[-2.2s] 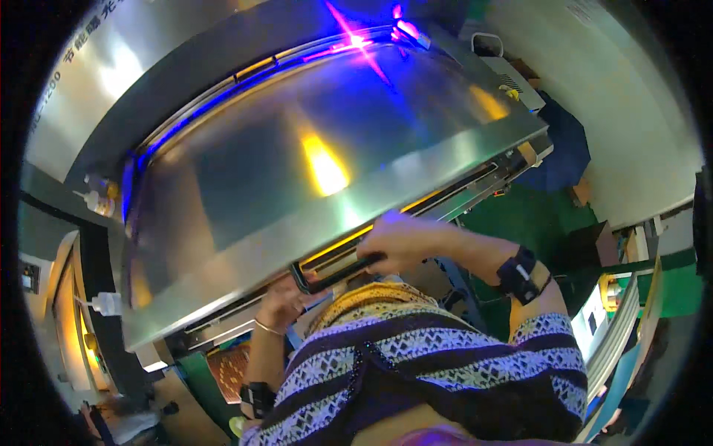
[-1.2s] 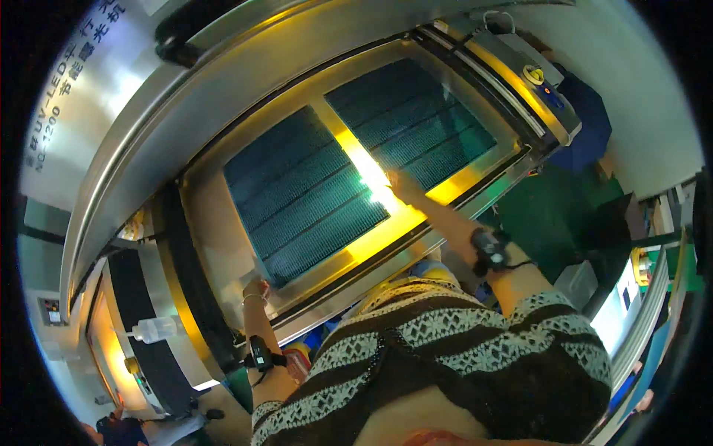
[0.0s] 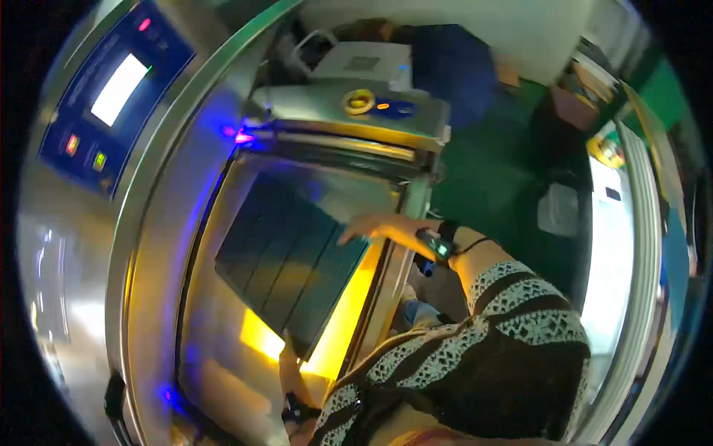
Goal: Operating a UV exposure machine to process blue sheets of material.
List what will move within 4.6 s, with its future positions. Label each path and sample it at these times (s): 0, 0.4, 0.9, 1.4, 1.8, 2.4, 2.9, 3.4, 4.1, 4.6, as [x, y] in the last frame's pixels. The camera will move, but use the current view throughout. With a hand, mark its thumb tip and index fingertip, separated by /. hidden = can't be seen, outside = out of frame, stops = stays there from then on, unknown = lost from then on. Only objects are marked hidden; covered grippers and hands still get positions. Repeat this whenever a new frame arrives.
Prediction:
dark green patterned sheet: [290, 268] [338, 233] [516, 223] [599, 298] [595, 308] hidden hidden hidden hidden hidden
dark green patterned sheet: [296, 259] [353, 234] [516, 224] [594, 299] [590, 309] hidden hidden hidden hidden hidden
blue sheet: hidden [677, 267] [677, 267] [677, 267] [677, 267] [614, 296] [466, 215] [299, 274] [249, 292] [237, 293]
blue sheet: hidden [675, 248] [675, 248] [675, 248] [675, 248] [629, 303] [460, 178] [276, 243] [297, 200] [284, 218]
left hand: [289, 332]/[299, 343] [284, 301]/[287, 316] [373, 196]/[376, 196] [379, 240]/[381, 232] [366, 252]/[367, 251] [367, 267]/[367, 265] [348, 249]/[372, 249] [272, 330]/[271, 315] [261, 355]/[257, 350] [89, 293]/[79, 284]
right hand: [349, 244]/[344, 239] [412, 284]/[400, 261] [523, 301]/[531, 284] [583, 356]/[591, 352] [606, 335]/[603, 332] [598, 352]/[603, 346] [532, 240]/[522, 222] [354, 241]/[347, 240] [348, 177]/[347, 171] [139, 141]/[137, 137]

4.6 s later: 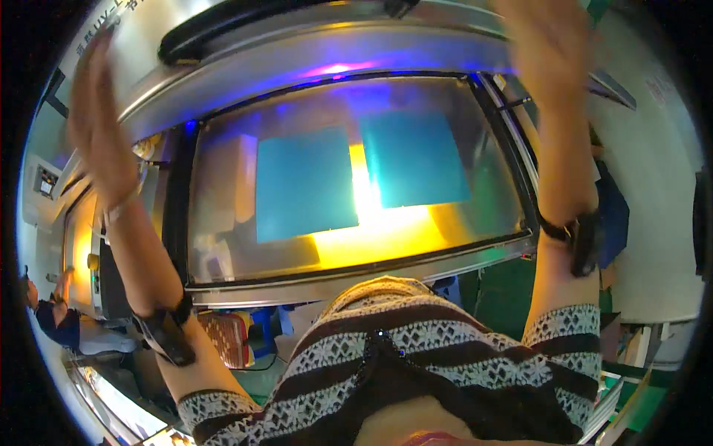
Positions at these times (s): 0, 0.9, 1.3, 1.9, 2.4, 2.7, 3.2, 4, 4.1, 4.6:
steel-framed clear lid with black handle: [323, 56] [352, 184] [361, 204] [357, 203] [345, 193] [339, 190] stops
yellow squeegee: hidden hidden hidden hidden hidden hidden [460, 328] [426, 259] [427, 258] [413, 262]
left hand: [121, 80]/[119, 51] [351, 239]/[345, 223] [363, 281]/[358, 262] [331, 294]/[324, 271] [324, 297]/[317, 275] unknown
right hand: outside [367, 311]/[361, 302] [376, 335]/[371, 329] [445, 296]/[456, 281] [438, 314]/[450, 295] [439, 309]/[453, 294] [463, 338]/[464, 331] [474, 257]/[465, 250] [468, 258]/[458, 247] [439, 272]/[428, 254]

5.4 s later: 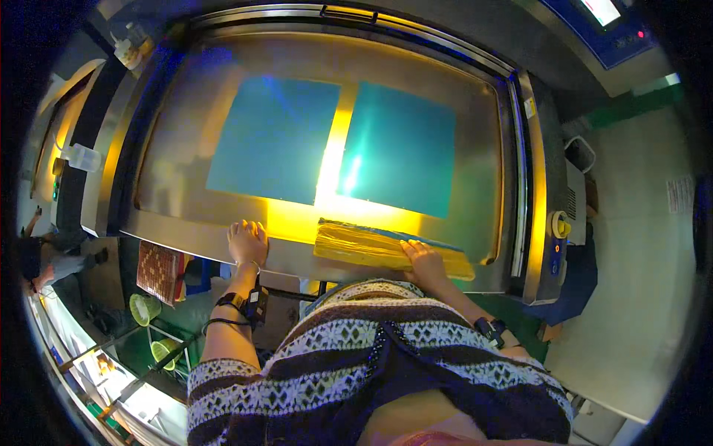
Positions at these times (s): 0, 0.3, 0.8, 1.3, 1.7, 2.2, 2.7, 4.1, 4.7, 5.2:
yellow squeegee: [388, 249] [386, 248] [386, 246] [384, 245] [386, 244] [407, 107] [325, 197] [292, 219] [274, 188] [282, 226]
left hand: [258, 225]/[254, 230] [258, 225]/[253, 231] [257, 224]/[252, 230] [257, 223]/[251, 228] [256, 222]/[251, 229] [256, 226]/[251, 232] [198, 214]/[192, 208] [253, 233]/[242, 221] [240, 209]/[230, 201] [280, 234]/[277, 225]
right hand: [406, 271]/[406, 243] [406, 271]/[405, 242] [408, 268]/[404, 241] [408, 266]/[394, 241] [410, 269]/[397, 241] [433, 114]/[425, 103] [361, 219]/[352, 201] [468, 202]/[480, 201] [442, 174]/[446, 175] [319, 246]/[319, 236]

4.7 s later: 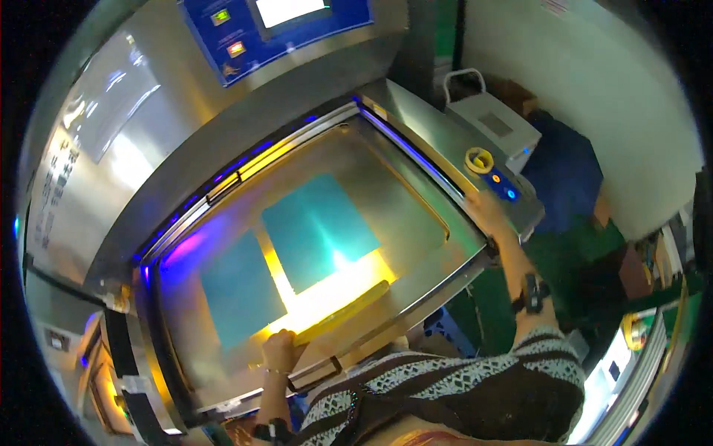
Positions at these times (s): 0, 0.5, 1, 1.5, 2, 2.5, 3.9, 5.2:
steel-framed clear lid with black handle: hidden [223, 194] [223, 194] [223, 194] [219, 252] [229, 283] [154, 183] [154, 183]
yellow squeegee: [331, 318] [357, 343] [375, 269] [361, 285] stops
dark green patterned sheet: hidden hidden [234, 208] [234, 208] [234, 208] [234, 208] [269, 255] [524, 429]
left hand: [308, 344]/[294, 342] [358, 346]/[349, 339] [327, 379]/[321, 378] [298, 354]/[303, 352] [259, 321]/[267, 320] [298, 359]/[304, 354] [232, 332]/[234, 337] [338, 333]/[350, 326]
right hand: [464, 204]/[468, 202] [399, 335]/[394, 327] [409, 284]/[409, 279] [351, 315]/[350, 314] [297, 320]/[287, 310] [326, 361]/[326, 352] [291, 235]/[294, 213] outside

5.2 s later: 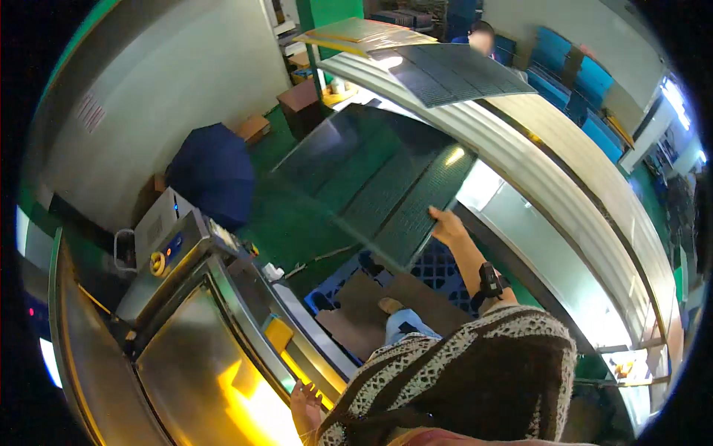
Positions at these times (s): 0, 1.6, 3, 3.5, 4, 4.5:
steel-framed clear lid with black handle: [95, 362] [95, 362] outside outside outside outside
dark green patterned sheet: [373, 178] [486, 161] hidden hidden hidden hidden
dark green patterned sheet: [451, 72] [271, 240] [248, 434] stops
left hand: [299, 394]/[299, 383] [295, 405]/[289, 387] outside outside [319, 430]/[315, 443] [338, 432]/outside
right hand: [431, 207]/[425, 202] [368, 263]/[351, 250] unknown

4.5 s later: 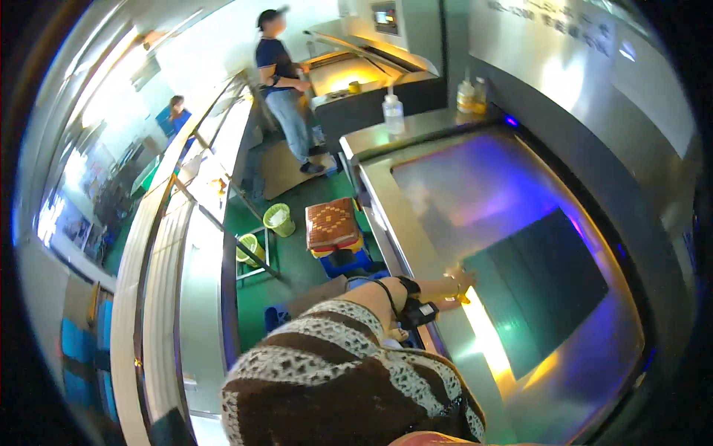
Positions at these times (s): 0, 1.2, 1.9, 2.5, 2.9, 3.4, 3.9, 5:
steel-framed clear lid with black handle: [513, 268] [527, 290] stops
yellow squeegee: hidden hidden outside [526, 390] [483, 353] [480, 349] stops
left hand: [458, 304]/[463, 280] [452, 306]/[466, 282] [450, 291]/[457, 274] [453, 290]/[459, 274] [454, 287]/[459, 272] [450, 284]/[455, 275] [448, 280]/[446, 278] [448, 280]/[443, 279]
right hand: [474, 397]/[480, 387] [440, 419]/[456, 425] outside outside [494, 389]/[499, 375] [483, 378]/[493, 359] [480, 377]/[491, 361] [479, 373]/[488, 360]

